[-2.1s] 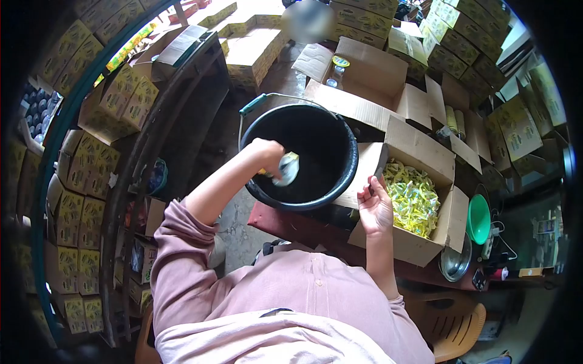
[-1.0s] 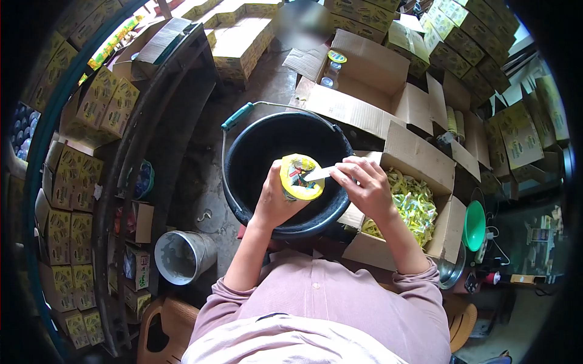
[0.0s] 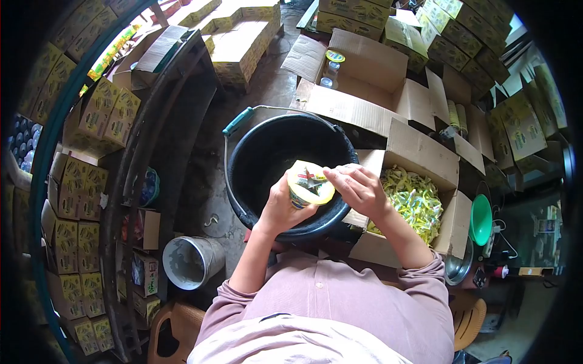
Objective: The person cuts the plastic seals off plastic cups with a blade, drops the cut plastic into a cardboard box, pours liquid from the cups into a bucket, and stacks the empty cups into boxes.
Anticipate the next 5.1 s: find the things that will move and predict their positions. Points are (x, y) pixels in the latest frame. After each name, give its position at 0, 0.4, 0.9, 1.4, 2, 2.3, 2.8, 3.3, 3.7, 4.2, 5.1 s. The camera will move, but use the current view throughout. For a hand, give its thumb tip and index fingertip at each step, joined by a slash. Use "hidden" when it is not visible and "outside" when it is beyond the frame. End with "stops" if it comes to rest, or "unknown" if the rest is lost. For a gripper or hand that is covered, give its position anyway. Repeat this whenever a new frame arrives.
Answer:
clear plastic cup with yellow rim: (308, 187) (309, 198) (314, 182) (324, 189) (415, 237) (443, 247) (457, 232) (450, 244) (451, 247) (455, 222) (452, 242)
small metal blade: (319, 181) (327, 180) (334, 170) (342, 180) (438, 228) (455, 232) (467, 225) (463, 235) (467, 235) (465, 218) (465, 229)
left hand: (316, 203)/(310, 174) (311, 215)/(322, 187) (325, 205)/(320, 168) (333, 208)/(335, 182) (413, 261)/(424, 240) (437, 267)/(444, 262) (457, 249)/(458, 215) (452, 259)/(457, 238) (447, 262)/(454, 254) (452, 237)/(455, 206) (452, 258)/(459, 241)
right hand: (336, 183)/(326, 169) (335, 182)/(328, 168) (344, 173)/(336, 159) (350, 183)/(343, 169) (436, 234)/(448, 223) (455, 234)/(465, 224) (468, 227)/(480, 215) (463, 233)/(471, 227) (464, 237)/(474, 229) (470, 220)/(477, 211) (465, 226)/(473, 219)

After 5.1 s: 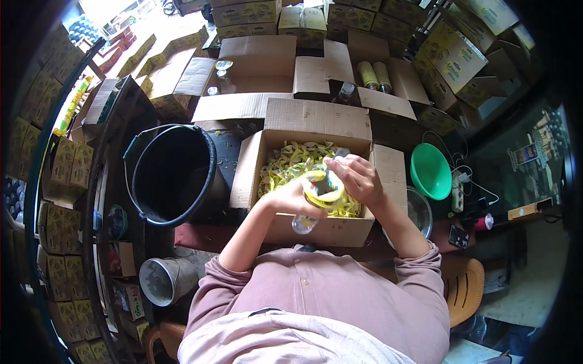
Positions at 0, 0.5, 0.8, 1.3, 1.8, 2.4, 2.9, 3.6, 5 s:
clear plastic cup with yellow rim: (319, 196) (313, 192) (312, 183) (305, 181) (307, 172) (306, 178) (313, 182) (317, 190) (322, 193)
small metal blade: (328, 176) (328, 176) (330, 168) (365, 176) (348, 164) (340, 172) (343, 173) (341, 172) (348, 175)
left hand: (325, 215)/(334, 192) (314, 211)/(331, 183) (309, 199)/(321, 165) (300, 206)/(314, 163) (318, 196)/(309, 151) (327, 197)/(311, 159) (332, 202)/(324, 168) (327, 216)/(327, 173) (330, 220)/(332, 177)
right hand: (335, 172)/(328, 158) (341, 172)/(335, 157) (353, 163)/(344, 152) (371, 181)/(363, 169) (346, 180)/(350, 172) (339, 188)/(344, 182) (343, 190)/(346, 181) (346, 186)/(348, 178) (349, 192)/(352, 180)

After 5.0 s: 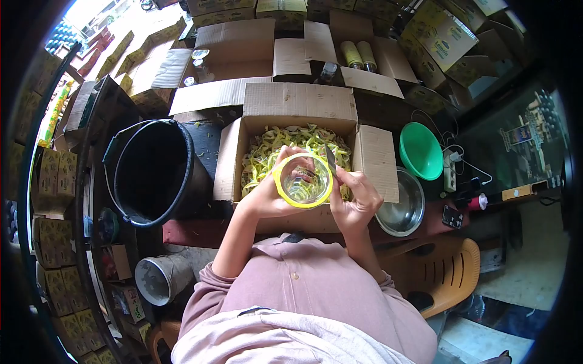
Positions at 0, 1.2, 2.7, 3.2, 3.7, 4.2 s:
clear plastic cup with yellow rim: (303, 181) (303, 177) (304, 170) (305, 169) (309, 178) (306, 173)
small metal blade: (331, 160) (332, 163) (337, 159) (338, 158) (340, 153) (339, 163)
left hand: (314, 210)/(314, 163) (310, 201)/(310, 159) (308, 190)/(302, 146) (318, 195)/(305, 149) (317, 205)/(313, 158) (316, 199)/(311, 153)

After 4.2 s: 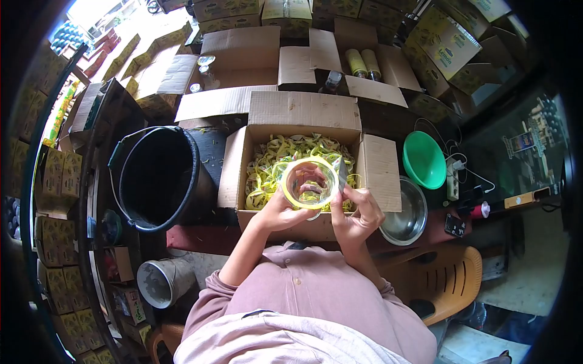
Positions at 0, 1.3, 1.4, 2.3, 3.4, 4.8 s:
clear plastic cup with yellow rim: (310, 185) (304, 184) (305, 186) (310, 202) (306, 188) (305, 181)
left hand: (319, 210)/(314, 165) (314, 207)/(311, 164) (315, 210)/(313, 167) (309, 227)/(318, 183) (314, 211)/(307, 164) (322, 204)/(305, 162)
right hand: (337, 192)/(343, 184) (333, 193)/(337, 188) (334, 193)/(338, 187) (336, 199)/(339, 188) (337, 192)/(355, 165) (333, 196)/(347, 181)

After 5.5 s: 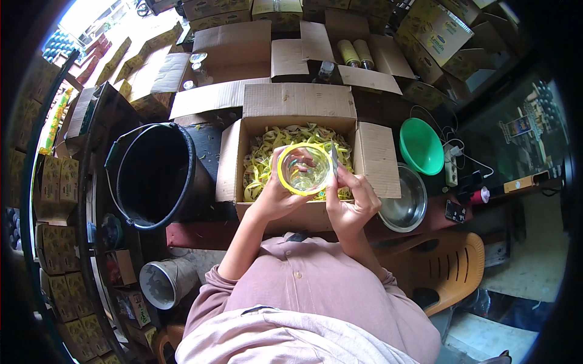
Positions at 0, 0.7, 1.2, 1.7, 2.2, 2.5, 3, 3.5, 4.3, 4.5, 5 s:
clear plastic cup with yellow rim: (303, 169) (308, 173) (310, 174) (313, 178) (305, 163) (304, 164) (303, 166) (308, 174) (311, 181) (308, 177) (306, 176)
left hand: (319, 192)/(302, 149) (317, 198)/(302, 148) (318, 200)/(307, 151) (318, 202)/(315, 160) (316, 188)/(304, 146) (318, 187)/(304, 148) (315, 189)/(306, 149) (316, 198)/(313, 156) (320, 205)/(319, 167) (321, 200)/(312, 158) (319, 196)/(308, 157)

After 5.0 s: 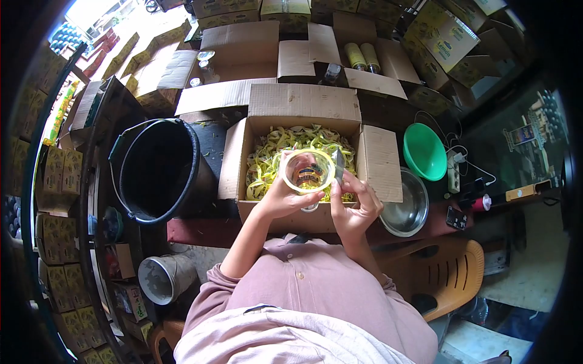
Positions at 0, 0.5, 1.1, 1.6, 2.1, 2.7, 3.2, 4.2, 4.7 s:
small metal blade: (339, 166) (342, 158) (339, 158) (340, 156) (340, 164) (342, 153) (342, 163) (346, 152) (343, 156)
right hand: (338, 184)/(344, 170) (341, 179)/(347, 163) (340, 180)/(345, 164) (339, 179)/(345, 163) (337, 181)/(344, 167) (341, 175)/(347, 160) (339, 180)/(345, 167) (343, 172)/(349, 159) (342, 174)/(347, 159)

